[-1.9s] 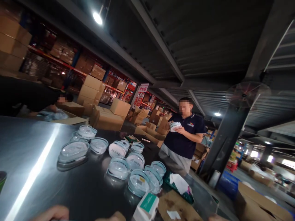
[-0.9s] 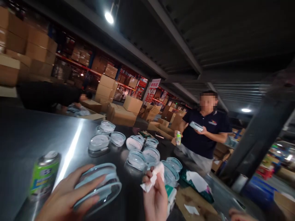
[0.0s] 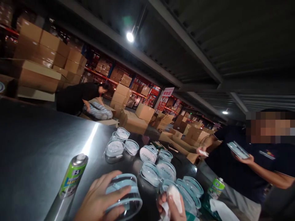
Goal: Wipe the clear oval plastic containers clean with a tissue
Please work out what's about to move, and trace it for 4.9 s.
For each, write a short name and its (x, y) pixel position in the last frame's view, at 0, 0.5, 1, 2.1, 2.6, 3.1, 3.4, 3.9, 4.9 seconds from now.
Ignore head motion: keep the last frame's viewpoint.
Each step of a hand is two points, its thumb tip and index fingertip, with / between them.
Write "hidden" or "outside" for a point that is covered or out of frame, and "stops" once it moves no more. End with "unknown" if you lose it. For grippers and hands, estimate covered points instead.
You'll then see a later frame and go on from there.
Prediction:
clear oval plastic container with light blue trim: (123, 195) (126, 194) (109, 201) (110, 206) (117, 202) (118, 190) (117, 199) (114, 201) (128, 209)
white tissue: (174, 202) (173, 204) (140, 193) (143, 199) (137, 203) (165, 196) (140, 200) (139, 201) (150, 204)
left hand: (121, 201)/(128, 188) (120, 203)/(123, 187) (128, 202)/(143, 181) (121, 207)/(141, 183) (125, 210)/(131, 195) (115, 197)/(118, 193) (123, 205)/(130, 201) (127, 205)/(131, 203) (127, 216)/outside

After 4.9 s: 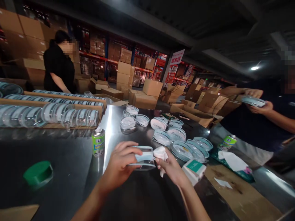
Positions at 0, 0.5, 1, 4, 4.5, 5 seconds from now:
clear oval plastic container with light blue trim: (141, 158) (140, 161) (140, 157) (138, 150) (138, 152) (138, 153)
white tissue: (160, 155) (172, 151) (172, 148) hidden (158, 164) (173, 157)
left hand: (141, 162)/(136, 167) (129, 143)/(126, 145) (125, 142)/(127, 136) (138, 156)/(139, 148) unknown
right hand: (155, 158)/(156, 154) (165, 151)/(167, 145) (165, 145)/(167, 143) unknown

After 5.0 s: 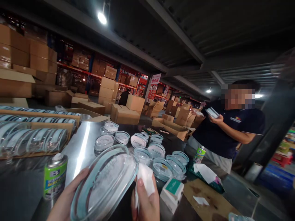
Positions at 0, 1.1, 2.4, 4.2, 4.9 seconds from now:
clear oval plastic container with light blue trim: (106, 183) (122, 168) (108, 175) (107, 183) (105, 188)
white tissue: (145, 180) (151, 171) (143, 167) (128, 179) (115, 174)
left hand: (93, 170)/(94, 167) (98, 166)/(103, 159) (77, 174)/(90, 152) (87, 177)/(99, 157) (89, 180)/(102, 160)
right hand: (140, 176)/(140, 170) (143, 167)/(146, 167) (135, 169)/(141, 159) (127, 183)/(124, 174) (119, 186)/(108, 179)

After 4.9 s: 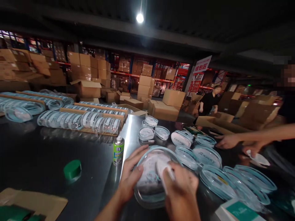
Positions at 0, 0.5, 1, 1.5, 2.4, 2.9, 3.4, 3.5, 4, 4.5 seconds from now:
clear oval plastic container with light blue trim: (156, 176) (162, 173) (155, 167) (162, 174) (155, 166) (162, 177) (146, 206) stops
white tissue: (164, 168) (144, 189) hidden hidden hidden hidden (180, 171) (158, 166) (146, 158) (142, 160)
green spray can: (118, 151) (118, 151) (118, 151) (118, 151) (118, 151) (118, 151) (118, 151) (117, 149) (121, 159) (123, 164)
left hand: (144, 165)/(152, 151) (139, 160)/(149, 149) (130, 154)/(138, 143) (145, 167)/(151, 151) (127, 153)/(134, 143) (137, 162)/(144, 150) (125, 161)/(123, 150) (121, 148)/(112, 136) (127, 148)/(127, 136) (134, 163)/(140, 149)
right hand: (168, 180)/(158, 170) (156, 191)/(149, 194) unknown

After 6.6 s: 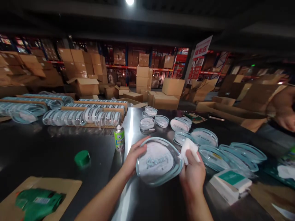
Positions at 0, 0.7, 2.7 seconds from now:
clear oval plastic container with light blue trim: (158, 161) (152, 150) (151, 151)
white tissue: (172, 169) (148, 155) hidden
left hand: (147, 145)/(150, 138) (140, 144)/(142, 133) (131, 137)/(137, 129)

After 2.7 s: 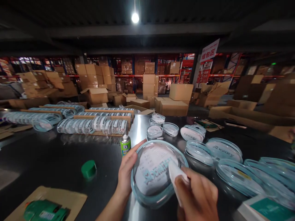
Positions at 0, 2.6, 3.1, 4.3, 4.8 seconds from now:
clear oval plastic container with light blue trim: (158, 173) (160, 179) (183, 197) (186, 179) (188, 161)
white tissue: hidden (206, 163) (208, 168) hidden (227, 179)
left hand: (136, 150)/(143, 141) (138, 151)/(147, 144) (146, 161)/(161, 157) (155, 159)/(162, 164) (158, 155)/(162, 159)

